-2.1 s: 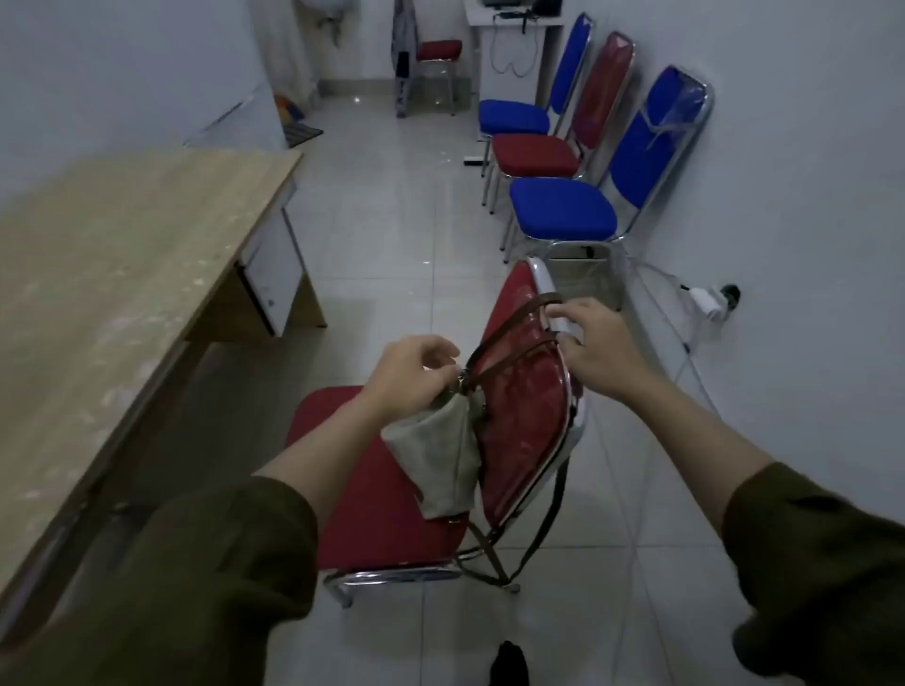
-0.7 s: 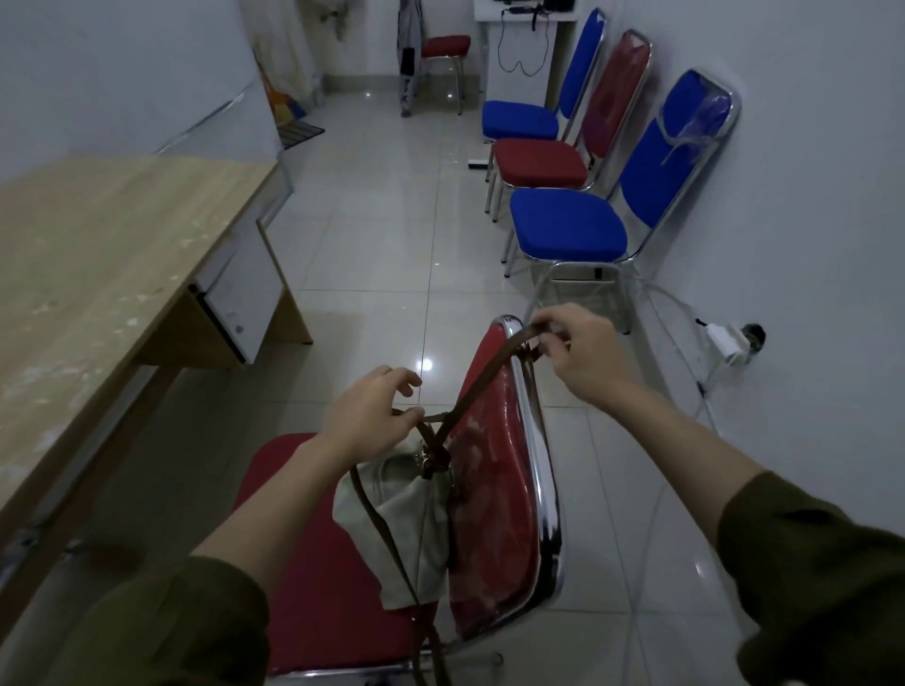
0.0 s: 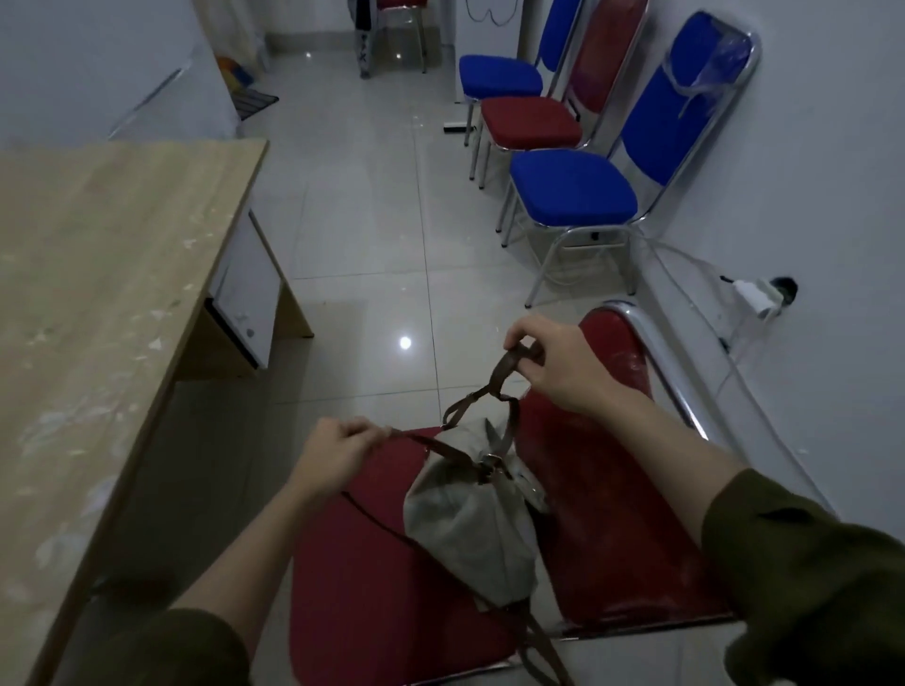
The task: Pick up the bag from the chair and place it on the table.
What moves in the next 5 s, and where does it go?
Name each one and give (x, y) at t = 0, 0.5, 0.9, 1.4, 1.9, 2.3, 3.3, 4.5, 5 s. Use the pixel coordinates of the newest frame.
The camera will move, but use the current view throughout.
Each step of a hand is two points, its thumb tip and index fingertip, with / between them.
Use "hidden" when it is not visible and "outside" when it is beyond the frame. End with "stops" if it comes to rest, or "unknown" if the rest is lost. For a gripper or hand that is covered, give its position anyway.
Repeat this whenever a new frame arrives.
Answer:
beige bag with brown straps: (474, 521) (393, 547) (398, 543) (399, 524) (402, 552) (335, 546) outside outside outside
left hand: (391, 425)/(392, 451) (316, 453)/(326, 465) (366, 637)/(372, 605) (354, 534)/(392, 513) (412, 507)/(447, 494) (352, 510)/(306, 391) outside outside outside
right hand: (524, 359)/(510, 350) (418, 522)/(435, 496) (360, 492)/(417, 451) (351, 562)/(408, 471) (447, 541)/(426, 524) (376, 468)/(349, 481) outside outside outside

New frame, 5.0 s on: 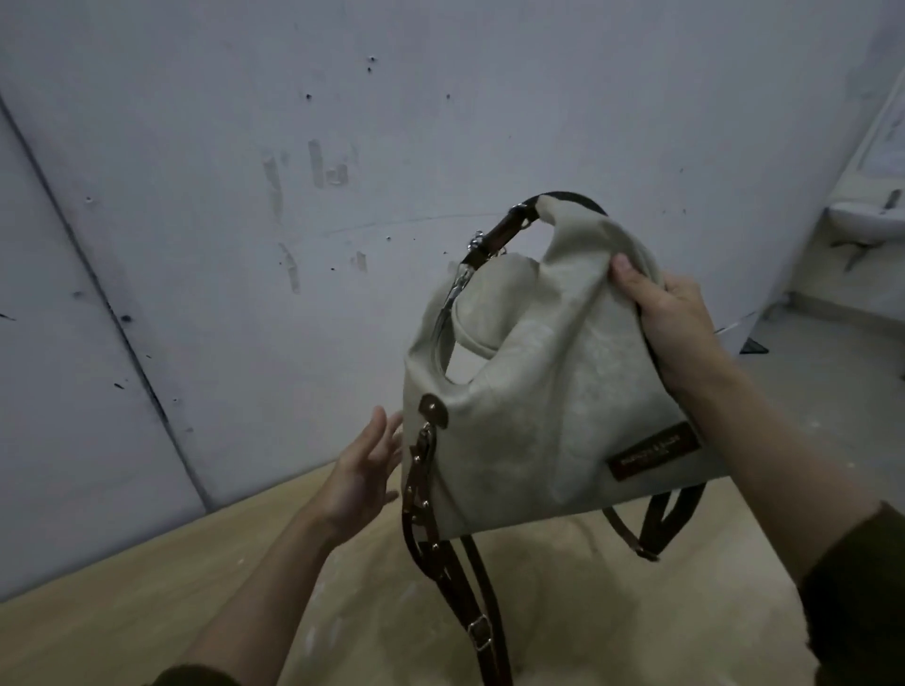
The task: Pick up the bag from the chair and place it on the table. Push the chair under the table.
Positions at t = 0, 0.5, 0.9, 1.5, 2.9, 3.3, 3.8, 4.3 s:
beige bag with brown straps: (552, 389) (620, 309) (686, 252) (546, 362) stops
left hand: (385, 401)/(432, 403) (523, 336)/(549, 346) (615, 272)/(603, 284) (509, 375)/(506, 393) (547, 404)/(520, 388) (576, 430)/(560, 420) (565, 517)/(554, 507) outside
right hand: (614, 249)/(604, 289) (696, 217)/(680, 241) (766, 183)/(750, 208) (576, 303)/(570, 322) (612, 387)/(609, 374) (630, 400)/(623, 399) (580, 483)/(570, 487) (550, 634)/(538, 644)

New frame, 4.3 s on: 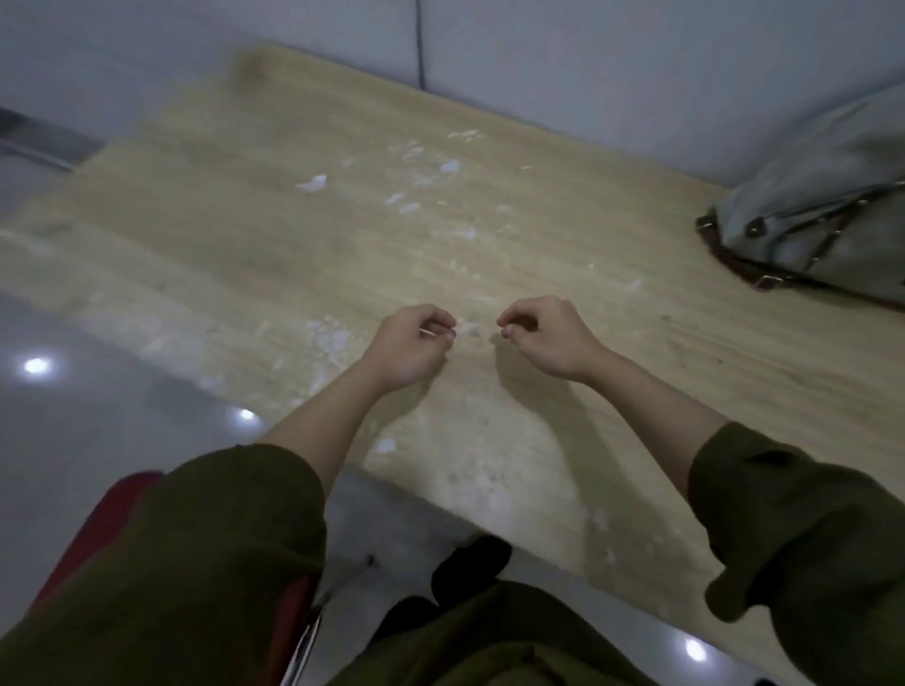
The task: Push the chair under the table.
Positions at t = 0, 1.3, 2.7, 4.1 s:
red chair with chrome frame: (120, 516) (120, 516) outside outside
left hand: (447, 337)/(451, 327) outside outside outside
right hand: (511, 327)/(499, 326) outside outside outside

